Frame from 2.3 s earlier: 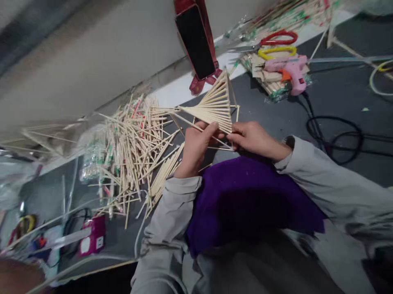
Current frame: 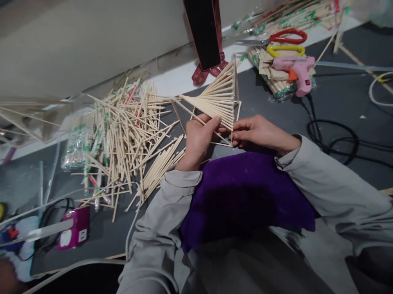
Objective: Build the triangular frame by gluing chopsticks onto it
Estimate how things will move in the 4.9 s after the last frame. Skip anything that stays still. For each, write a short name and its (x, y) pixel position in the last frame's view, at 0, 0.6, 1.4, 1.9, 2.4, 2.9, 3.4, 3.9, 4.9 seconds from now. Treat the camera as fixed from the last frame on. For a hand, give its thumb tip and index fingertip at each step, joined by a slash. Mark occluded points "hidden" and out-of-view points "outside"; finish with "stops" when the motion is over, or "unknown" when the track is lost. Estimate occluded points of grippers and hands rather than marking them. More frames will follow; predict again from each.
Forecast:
pink hot glue gun: (298, 69) (298, 69) (355, 4) (288, 117) (276, 136) (273, 137) (273, 136) (278, 138) hidden
right hand: (229, 138)/(229, 140) (266, 105)/(261, 110) (322, 60)/(332, 56) (277, 134)/(271, 133) (270, 151)/(265, 147) (268, 152)/(259, 147) (267, 152)/(262, 146) (275, 153)/(272, 156) unknown

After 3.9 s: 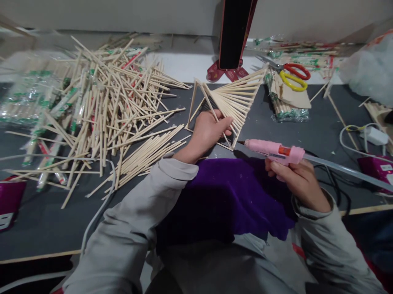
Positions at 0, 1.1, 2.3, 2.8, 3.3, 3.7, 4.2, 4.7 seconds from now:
pink hot glue gun: (278, 152) hidden (302, 100) stops

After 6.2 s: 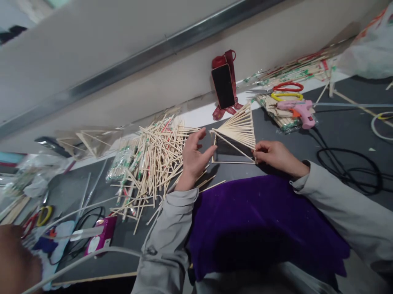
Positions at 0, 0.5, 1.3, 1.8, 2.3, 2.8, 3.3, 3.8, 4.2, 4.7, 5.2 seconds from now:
left hand: (213, 147)/(206, 129) (208, 143)/(205, 127) (210, 139)/(209, 131) stops
right hand: (255, 154)/(254, 156) (251, 167)/(249, 168) (250, 169)/(250, 171) (249, 169)/(249, 171) (250, 167)/(250, 170) (250, 167)/(252, 169) (248, 162)/(254, 171) (248, 162)/(254, 171) (249, 169)/(253, 172) (248, 166)/(252, 172) (249, 165)/(254, 171)

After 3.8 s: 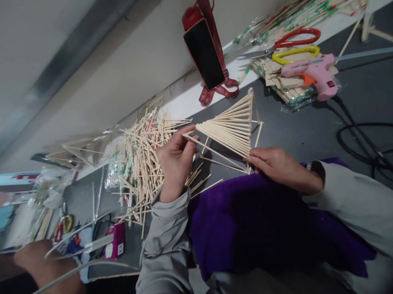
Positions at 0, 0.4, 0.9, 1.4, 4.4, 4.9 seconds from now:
triangular chopstick frame: (230, 131) (230, 132) (231, 134) (232, 132) (224, 147) (224, 147)
right hand: (246, 159)/(254, 168) (248, 167)/(253, 169) (247, 163)/(252, 169) (247, 162)/(255, 169) (177, 188)/(181, 185) (179, 180)/(183, 179)

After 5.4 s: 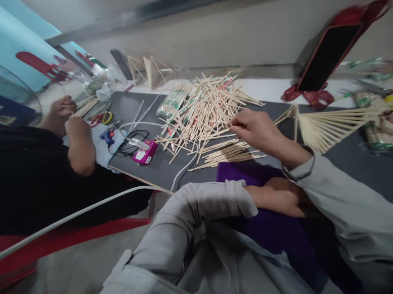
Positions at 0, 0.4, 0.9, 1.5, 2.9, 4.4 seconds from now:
single wooden chopstick: (236, 132) (346, 108) (337, 117) (316, 163) (318, 164) (315, 158)
right hand: (232, 129)/(232, 133) (323, 118)/(320, 114) (351, 126)/(349, 121) (345, 129)/(327, 129) (363, 115)/(353, 122) (337, 136)/(340, 151)

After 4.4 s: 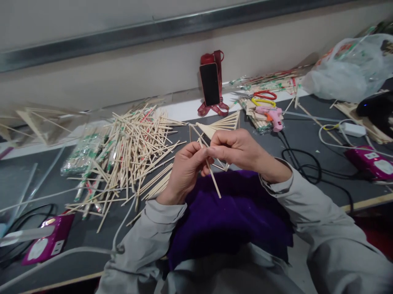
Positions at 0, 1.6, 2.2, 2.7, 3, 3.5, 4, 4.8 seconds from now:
single wooden chopstick: (210, 169) (221, 194) (251, 231) (234, 207) (231, 201) (230, 200) (205, 157) (214, 130)
left hand: (210, 147)/(205, 156) (227, 168)/(221, 183) (251, 244)/(248, 244) (254, 200)/(249, 205) (248, 190)/(244, 196) (247, 192)/(243, 199) (205, 145)/(210, 148) (171, 110)/(171, 111)
right hand: (205, 152)/(220, 158) (215, 173)/(221, 166) (254, 99)/(258, 108) (241, 128)/(233, 129) (259, 98)/(245, 97) outside unknown

